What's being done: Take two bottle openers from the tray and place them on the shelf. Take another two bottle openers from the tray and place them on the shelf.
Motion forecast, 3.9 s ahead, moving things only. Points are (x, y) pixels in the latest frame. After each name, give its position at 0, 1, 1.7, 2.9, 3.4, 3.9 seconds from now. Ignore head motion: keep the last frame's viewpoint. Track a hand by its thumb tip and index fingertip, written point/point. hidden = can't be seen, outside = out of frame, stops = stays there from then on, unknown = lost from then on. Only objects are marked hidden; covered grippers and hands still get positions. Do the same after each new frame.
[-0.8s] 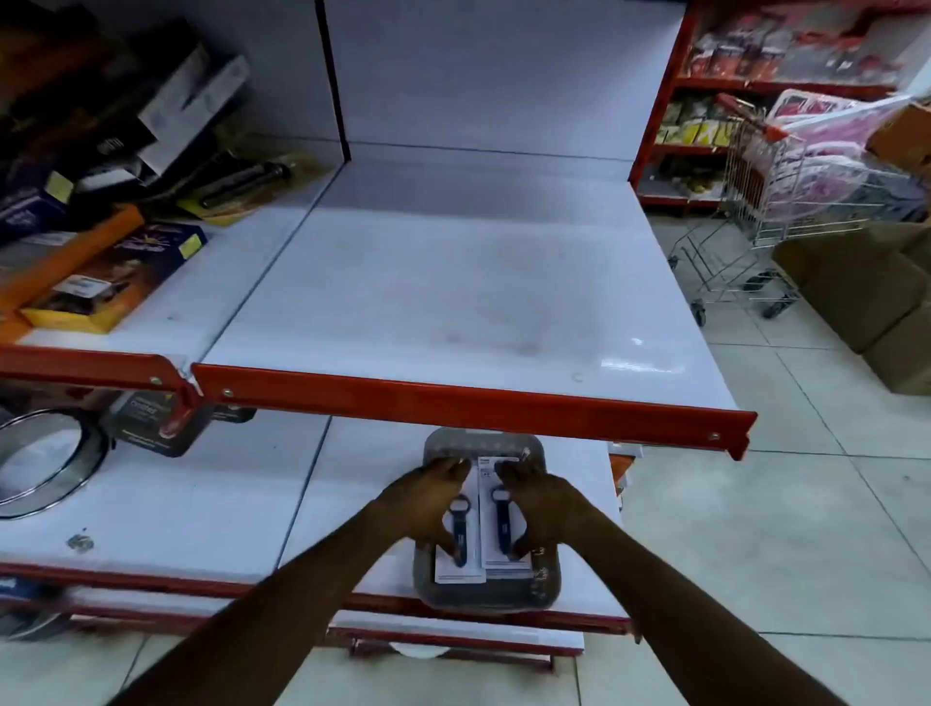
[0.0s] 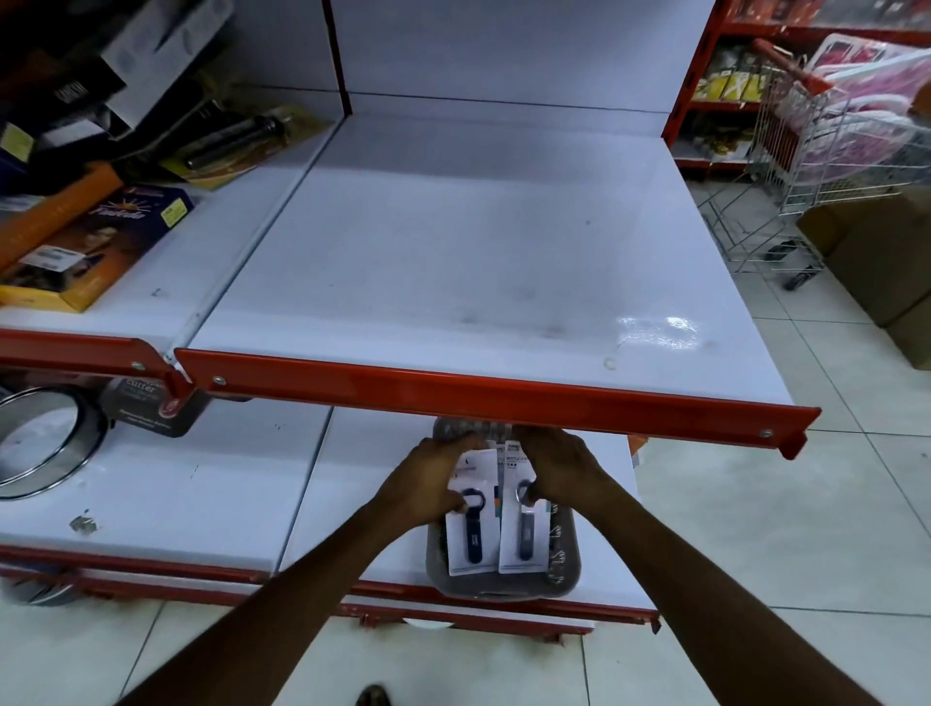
black bottle opener in card pack: (473, 523) (426, 296) (438, 308) (447, 333) stops
black bottle opener in card pack: (525, 518) (521, 299) (518, 314) (514, 324) stops
left hand: (468, 507)/(485, 443) (432, 244)/(410, 204) (445, 339)/(459, 265) (477, 535)/(489, 481) (485, 536)/(496, 421) (489, 525)/(497, 423)
right hand: (517, 503)/(509, 432) (534, 231)/(526, 202) (499, 333)/(502, 279) (555, 537)/(536, 505) (522, 531)/(502, 433) (519, 490)/(513, 444)

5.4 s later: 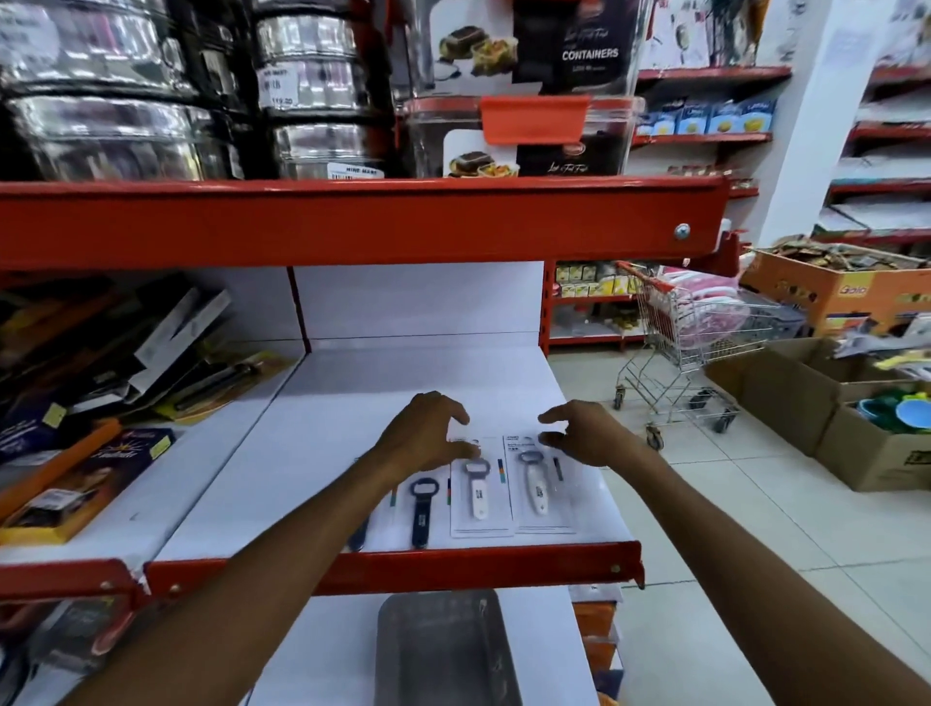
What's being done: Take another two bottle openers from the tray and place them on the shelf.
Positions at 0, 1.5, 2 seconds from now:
white bottle opener in card pack: (479, 486) (479, 505) (473, 505)
white bottle opener in card pack: (535, 482) (544, 522) (544, 522)
left hand: (483, 453)/(467, 421) (441, 522)/(446, 448) (426, 539)/(435, 471)
right hand: (537, 442)/(542, 420) (487, 498)/(492, 447) (469, 508)/(465, 476)

